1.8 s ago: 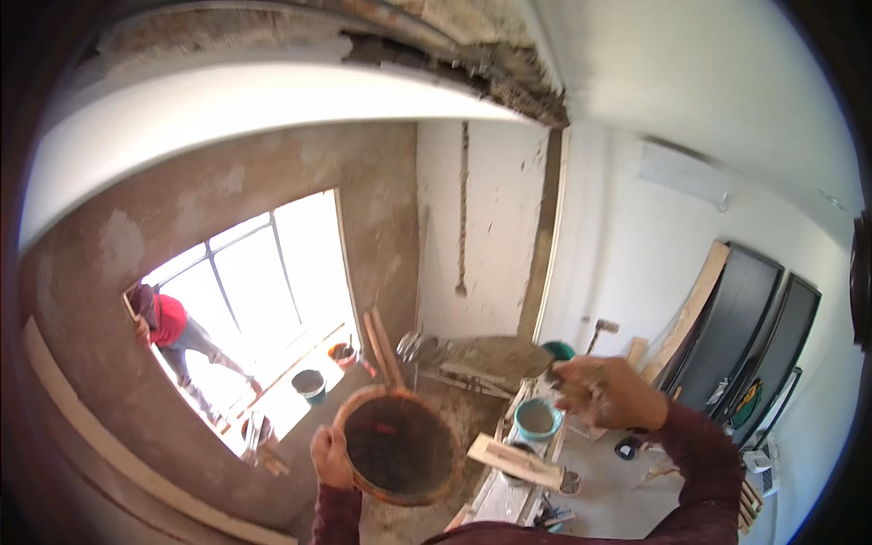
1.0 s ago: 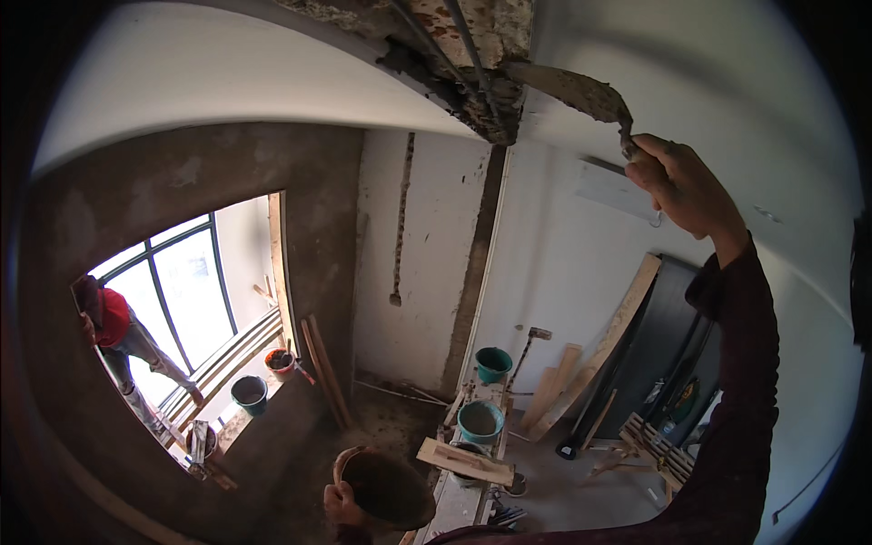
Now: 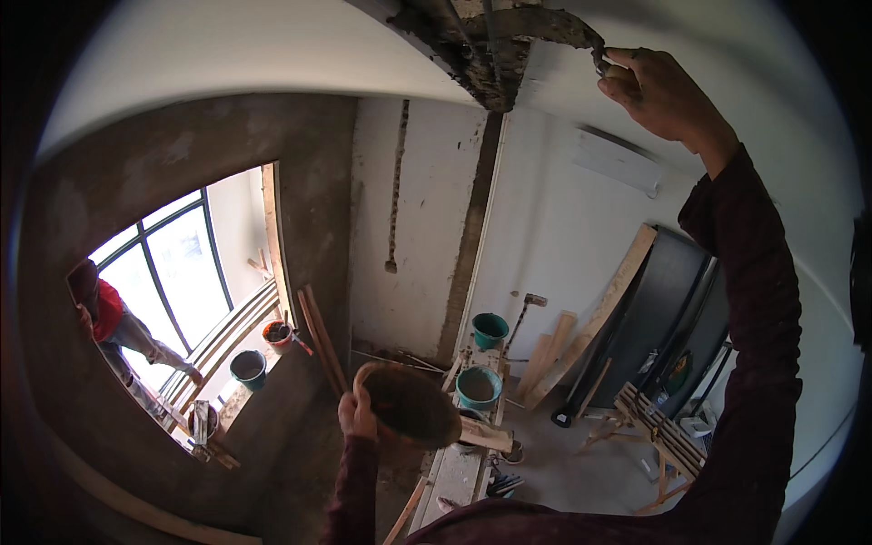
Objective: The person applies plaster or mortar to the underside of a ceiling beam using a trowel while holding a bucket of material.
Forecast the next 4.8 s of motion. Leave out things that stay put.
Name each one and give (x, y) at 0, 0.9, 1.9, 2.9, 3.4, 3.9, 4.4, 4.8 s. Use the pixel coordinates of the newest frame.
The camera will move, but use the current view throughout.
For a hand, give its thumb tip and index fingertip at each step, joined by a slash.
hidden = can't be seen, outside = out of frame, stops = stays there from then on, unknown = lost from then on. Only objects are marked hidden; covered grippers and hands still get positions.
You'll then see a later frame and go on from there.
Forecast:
orange plastic bucket: (406, 409) (449, 232) (474, 216) (448, 225) (453, 234) (443, 241) (439, 236) (438, 225)
pointed masonry trowel: (556, 29) (572, 61) (570, 95) (507, 102) (507, 189) (565, 86) (544, 71) (545, 69)
left hand: (361, 385)/(366, 403) (403, 152)/(404, 183) (428, 134)/(425, 157) (406, 143)/(400, 163) (404, 153)/(407, 173) (403, 165)/(408, 185) (400, 163)/(407, 184) (399, 150)/(401, 170)
right hand: (604, 80)/(619, 79) (606, 106)/(612, 101) (586, 144)/(590, 133) (499, 154)/(510, 128) (546, 228)/(544, 212) (601, 134)/(605, 133) (577, 113)/(587, 115) (577, 109)/(585, 109)

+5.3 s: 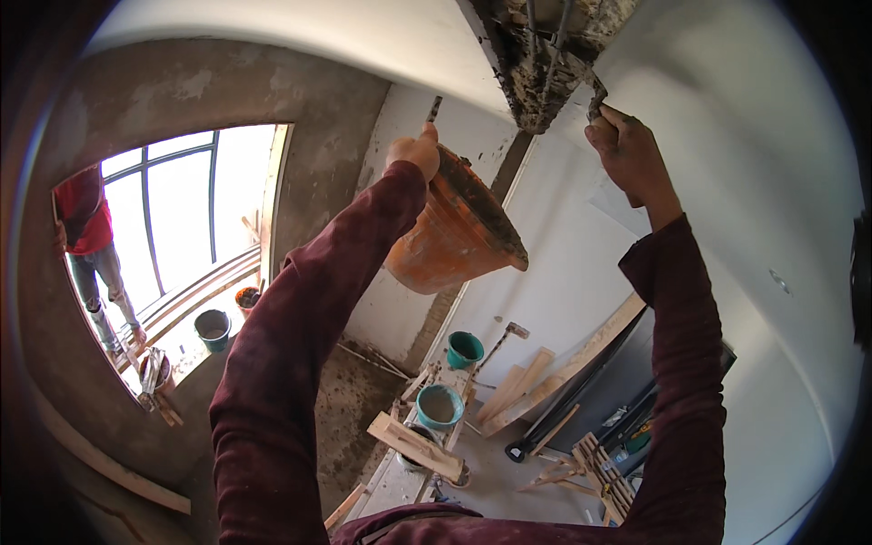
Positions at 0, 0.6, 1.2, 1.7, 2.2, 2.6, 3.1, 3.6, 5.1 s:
orange plastic bucket: (454, 228) (462, 210) (461, 212) (455, 223) (472, 227) (475, 229) (451, 239) (409, 337) (301, 480)
pointed masonry trowel: (591, 82) (621, 103) (601, 74) (634, 114) (603, 83) (590, 76) (646, 132) (646, 71) (382, 480)
left hand: (428, 125)/(425, 148) (441, 98)/(429, 121) (438, 98)/(427, 124) (439, 107)/(428, 133) (457, 117)/(441, 141) (459, 115)/(445, 137) (439, 137)/(441, 167) (370, 265)/(368, 289) (271, 471)/(274, 464)
right hand: (593, 130)/(602, 120) (645, 170)/(646, 164) (610, 129)/(617, 128) (660, 173)/(657, 170) (633, 141)/(639, 143) (605, 118)/(618, 119) (671, 208)/(677, 189) (691, 132)/(701, 134) (431, 495)/(429, 488)

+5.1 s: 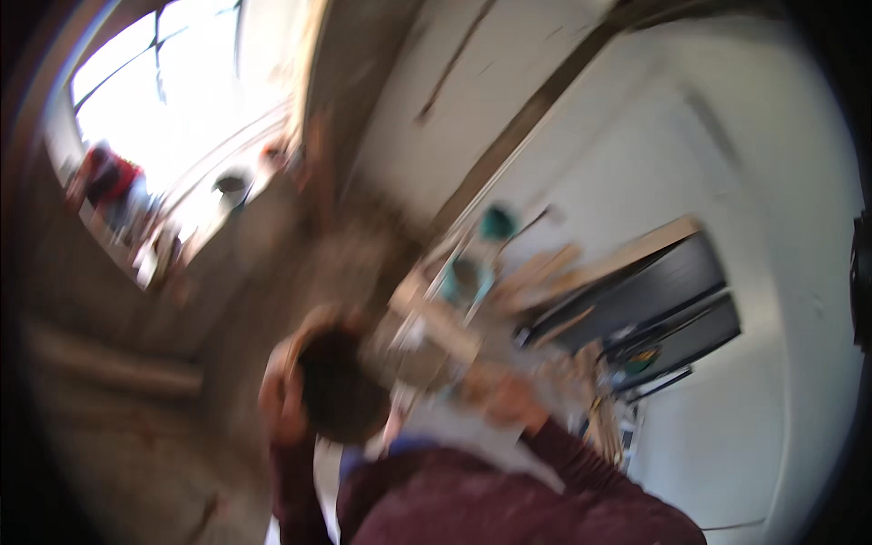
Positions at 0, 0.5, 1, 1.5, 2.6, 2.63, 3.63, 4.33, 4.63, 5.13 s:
orange plastic bucket: (335, 376) (342, 392) (347, 397) (387, 309) (613, 104) (616, 107) (619, 98) (633, 60) (612, 42) (585, 30)
pointed masonry trowel: (422, 368) (384, 390) (362, 418) (499, 327) hidden hidden hidden (811, 106) (752, 72) (701, 34)
left hand: (300, 368)/(302, 356) (284, 353)/(273, 379) (295, 349)/(283, 375) (318, 275)/(314, 306) (618, 2)/(604, 27) (619, 3)/(604, 29) outside/(606, 3) outside outside outside
right hand: (475, 392)/(473, 383) (447, 372)/(441, 366) (418, 414)/(407, 395) (535, 398)/(537, 362) (824, 159)/(821, 165) (823, 158)/(820, 164) (781, 67)/(783, 83) (811, 189)/(809, 171) (740, 114)/(745, 110) (685, 47)/(696, 42)

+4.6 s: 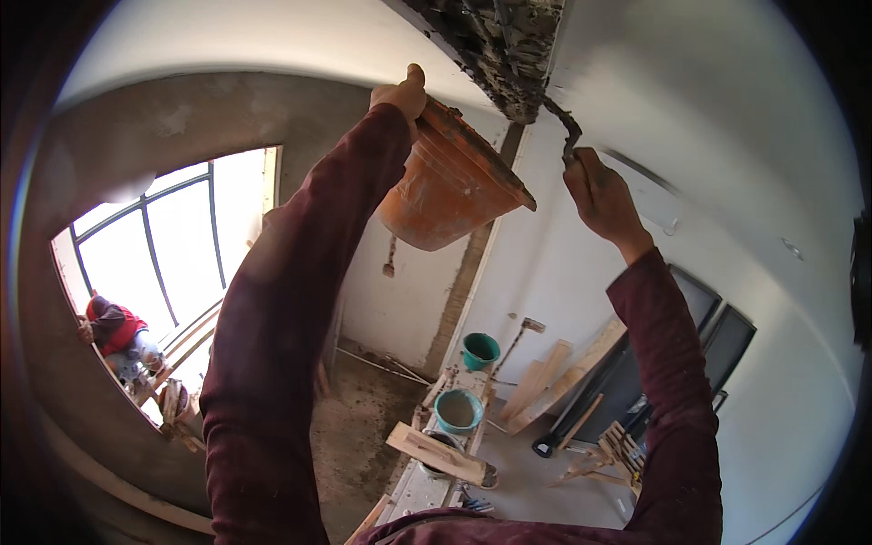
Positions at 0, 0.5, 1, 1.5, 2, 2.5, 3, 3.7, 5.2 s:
orange plastic bucket: (452, 178) (420, 185) (434, 182) (449, 170) (459, 195) (475, 181) (475, 172) (483, 207) hidden
pointed masonry trowel: (563, 120) (521, 118) (523, 102) (581, 124) (571, 74) (562, 57) (583, 45) (685, 64) hidden
left hand: (417, 65)/(411, 94) (386, 77)/(394, 104) (395, 75)/(401, 104) (411, 59)/(421, 87) (433, 86)/(429, 117) (440, 66)/(439, 91) (438, 48)/(441, 79) (444, 84)/(451, 118) (289, 502)/(289, 507)
right hand: (568, 171)/(576, 161) (512, 141)/(520, 128) (511, 124)/(518, 117) (585, 187)/(590, 180) (592, 132)/(601, 129) (585, 101)/(594, 100) (623, 101)/(628, 97) (725, 150)/(728, 138) (416, 499)/(414, 484)

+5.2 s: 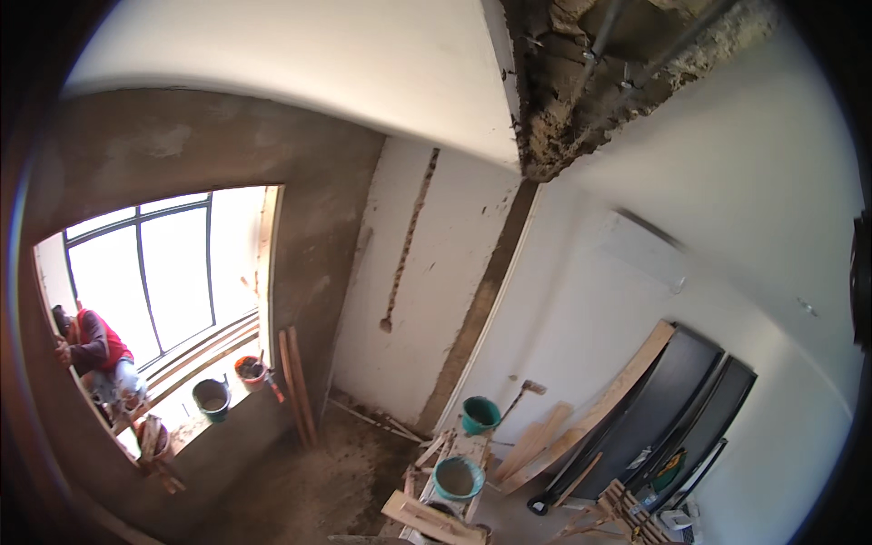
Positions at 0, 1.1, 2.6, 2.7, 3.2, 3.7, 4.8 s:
orange plastic bucket: hidden outside (308, 523) (321, 516) outside outside outside
pointed masonry trowel: hidden outside (547, 438) (661, 382) (794, 177) (761, 136) (762, 162)
left hand: outside outside (253, 504)/(251, 516) (265, 498)/(263, 509) outside outside outside
right hand: outside outside (608, 508)/(602, 475) (695, 478)/(716, 436) (811, 332)/(813, 317) (783, 276)/(788, 257) (781, 282)/(780, 230)

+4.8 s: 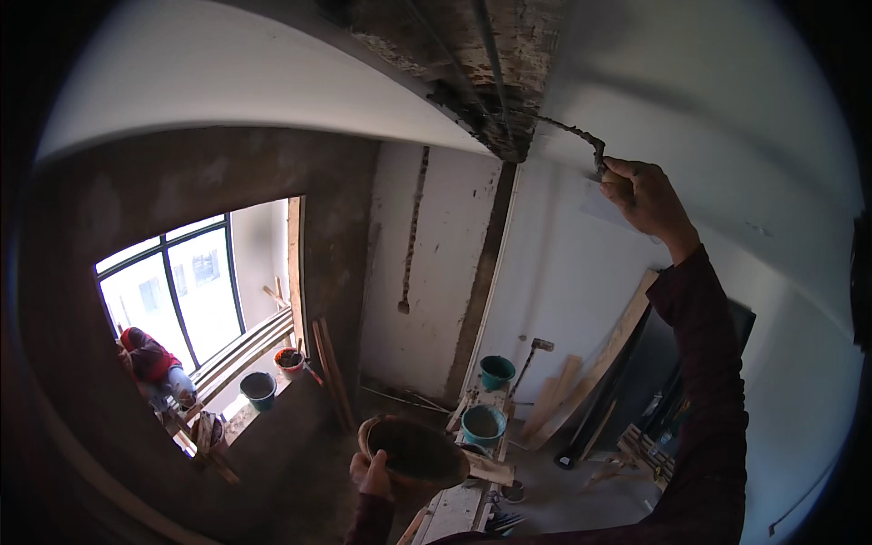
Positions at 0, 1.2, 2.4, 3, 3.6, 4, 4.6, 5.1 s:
orange plastic bucket: (413, 456) (392, 453) (378, 476) (407, 444) (419, 464) (387, 443) (390, 303) (421, 329)
pointed masonry trowel: (580, 135) (489, 397) (392, 502) (574, 255) (584, 125) (566, 104) (593, 105) (563, 103)
left hand: (381, 452)/(376, 461) (344, 436)/(352, 453) (315, 458)/(322, 480) (361, 432)/(362, 449) (377, 447)/(376, 465) (339, 419)/(343, 439) (322, 223)/(333, 247) (360, 253)/(367, 282)
right hand: (605, 186)/(604, 163) (538, 417)/(535, 397) (450, 512)/(435, 496) (611, 326)/(620, 314) (617, 193)/(629, 198) (592, 166)/(605, 165) (636, 175)/(634, 164) (595, 152)/(594, 135)

